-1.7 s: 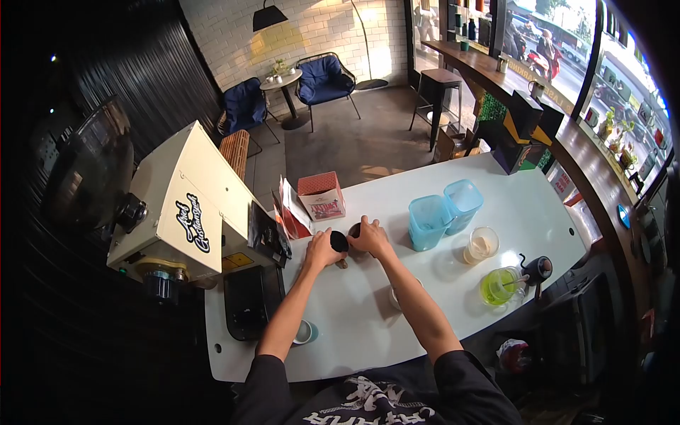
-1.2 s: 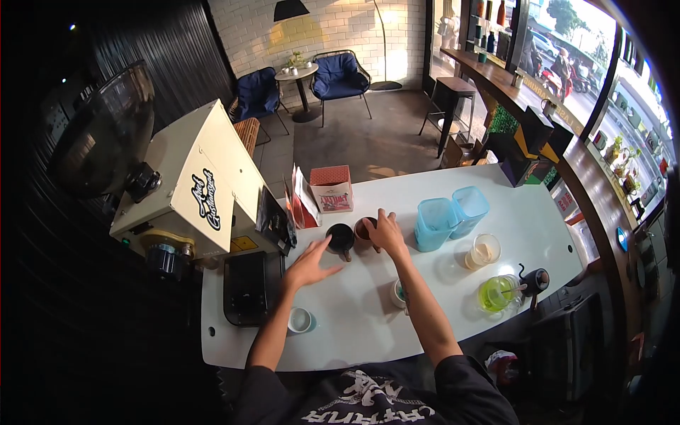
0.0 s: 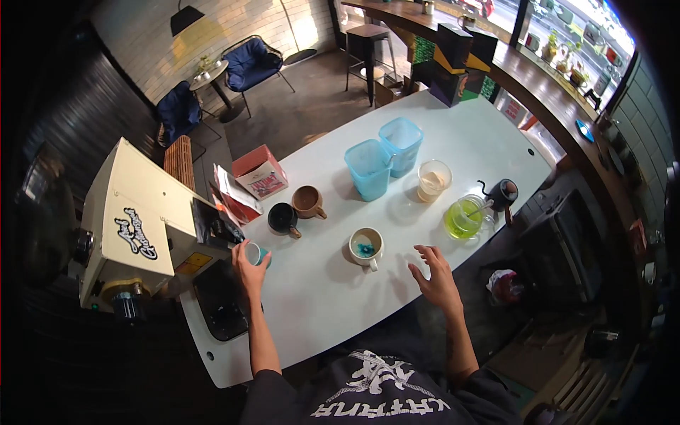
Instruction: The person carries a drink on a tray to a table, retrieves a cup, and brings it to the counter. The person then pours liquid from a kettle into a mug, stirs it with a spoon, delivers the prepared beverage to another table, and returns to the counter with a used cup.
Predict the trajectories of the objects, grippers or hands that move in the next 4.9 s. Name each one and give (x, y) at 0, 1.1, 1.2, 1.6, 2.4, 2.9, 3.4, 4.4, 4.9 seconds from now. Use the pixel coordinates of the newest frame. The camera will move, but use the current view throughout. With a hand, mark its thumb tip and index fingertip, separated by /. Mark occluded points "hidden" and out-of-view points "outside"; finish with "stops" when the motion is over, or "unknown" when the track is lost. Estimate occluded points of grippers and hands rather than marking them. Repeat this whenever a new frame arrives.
white ceramic mug: (365, 246) (396, 240) (399, 240) (412, 244) (423, 247) (445, 249) (448, 248) (441, 244) (435, 241)
black gooseneck kettle: (501, 194) (506, 192) (506, 190) (513, 195) (512, 242) (511, 235) (508, 233) (507, 224) (503, 217)
left hand: (270, 256)/(251, 241) (406, 251)/(386, 221) (409, 253)/(391, 223) (422, 259)/(410, 226) (433, 263)/(420, 230) (452, 267)/(451, 231) (457, 270)/(453, 231) (453, 266)/(447, 225) (448, 263)/(439, 222)
right hand: (411, 266)/(417, 247) (502, 212)/(522, 189) (505, 211)/(524, 187) (510, 214)/(525, 187) (508, 274)/(525, 239) (503, 271)/(517, 234) (505, 270)/(511, 232) (507, 262)/(507, 224) (504, 257)/(505, 218)

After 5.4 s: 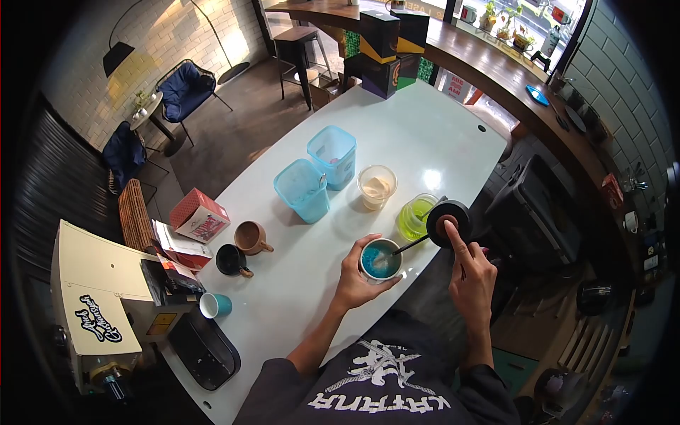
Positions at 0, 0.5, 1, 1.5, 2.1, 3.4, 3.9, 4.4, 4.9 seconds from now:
white ceramic mug: (380, 260) (374, 260) (358, 272) (355, 269) (355, 269) (352, 270) (327, 272) (331, 272) (349, 274)
black gooseneck kettle: (449, 223) (440, 224) (415, 226) (401, 221) (397, 221) (393, 228) (382, 236) (378, 228) (370, 220)
left hand: (401, 277)/(381, 236) (394, 278)/(374, 237) (375, 288)/(357, 251) (372, 284)/(352, 249) (371, 285)/(351, 249) (370, 285)/(350, 250) (347, 285)/(323, 254) (348, 286)/(325, 255) (365, 289)/(343, 257)
right hand: (462, 260)/(452, 222) (455, 261)/(440, 223) (433, 263)/(411, 229) (422, 251)/(395, 226) (416, 249)/(391, 226) (415, 257)/(389, 229) (397, 258)/(393, 222) (387, 252)/(384, 218) (385, 242)/(391, 211)

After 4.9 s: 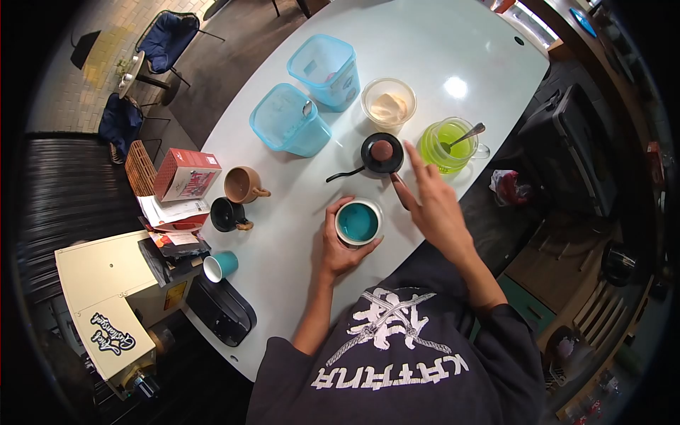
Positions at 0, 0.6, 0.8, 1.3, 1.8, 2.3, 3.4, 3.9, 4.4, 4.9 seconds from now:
white ceramic mug: (358, 222) (371, 220) stops
metal spoon: (464, 137) (462, 135) (459, 137) (465, 149) (413, 199) (379, 213) (372, 221) (372, 218) (370, 220) (375, 218)
left hand: (378, 239)/(350, 200) (392, 237)/(365, 198) stops
right hand: (402, 186)/(410, 144) (471, 122)/(476, 117) (472, 125)/(474, 125) (483, 151)/(482, 145) (451, 200)/(445, 197) (389, 218)/(388, 209) (383, 223)/(381, 217) (384, 228)/(379, 215) (379, 224)/(378, 219) (385, 225)/(383, 217)

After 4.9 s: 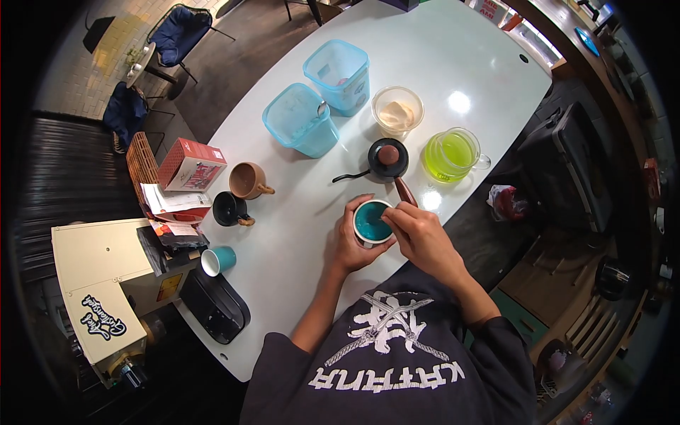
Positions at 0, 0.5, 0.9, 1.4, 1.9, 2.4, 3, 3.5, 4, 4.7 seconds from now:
right hand: (389, 226)/(387, 218) (396, 213)/(396, 207) (396, 209)/(398, 207) (393, 212)/(393, 207) (387, 215)/(389, 211) (385, 216)/(385, 210) (386, 227)/(384, 214) (387, 216)/(387, 212) (389, 216)/(388, 209) (395, 209)/(397, 206)

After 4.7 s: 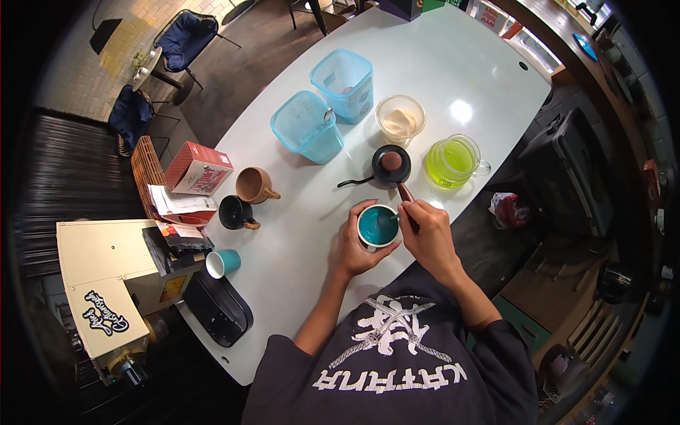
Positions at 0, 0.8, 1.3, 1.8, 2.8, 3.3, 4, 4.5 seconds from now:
metal spoon: (392, 218) (386, 217) (380, 218) (375, 223) (376, 232) stops
right hand: (398, 213)/(400, 210) (395, 210)/(397, 207) (387, 220)/(387, 213) (381, 225)/(380, 219) (387, 234)/(388, 227) (392, 230)/(390, 222) (384, 233)/(383, 228) (383, 237)/(385, 232)

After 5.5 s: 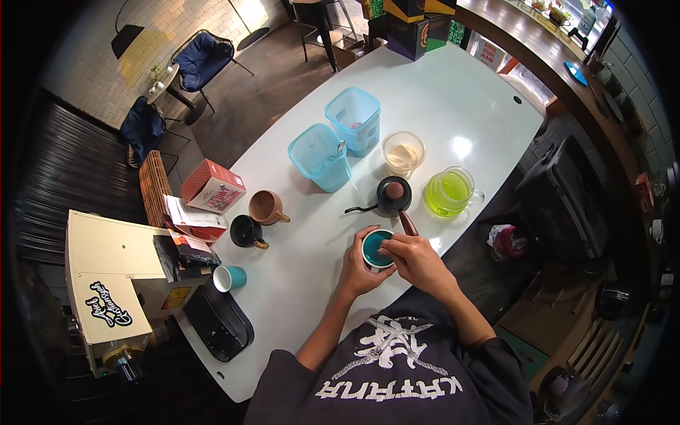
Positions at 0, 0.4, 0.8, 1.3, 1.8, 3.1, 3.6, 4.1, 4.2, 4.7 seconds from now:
metal spoon: (379, 251) (386, 245) (381, 240) (377, 247) (378, 255) (400, 244) (410, 234) (471, 198) (474, 198) (465, 196)
right hand: (384, 254)/(385, 250) (395, 244)/(395, 240) (389, 249)/(387, 242) (383, 251)/(380, 244) (387, 258)/(384, 252) (417, 242)/(412, 237) (438, 231)/(434, 228) (503, 205)/(493, 205) (503, 204)/(494, 204) (485, 198)/(480, 198)

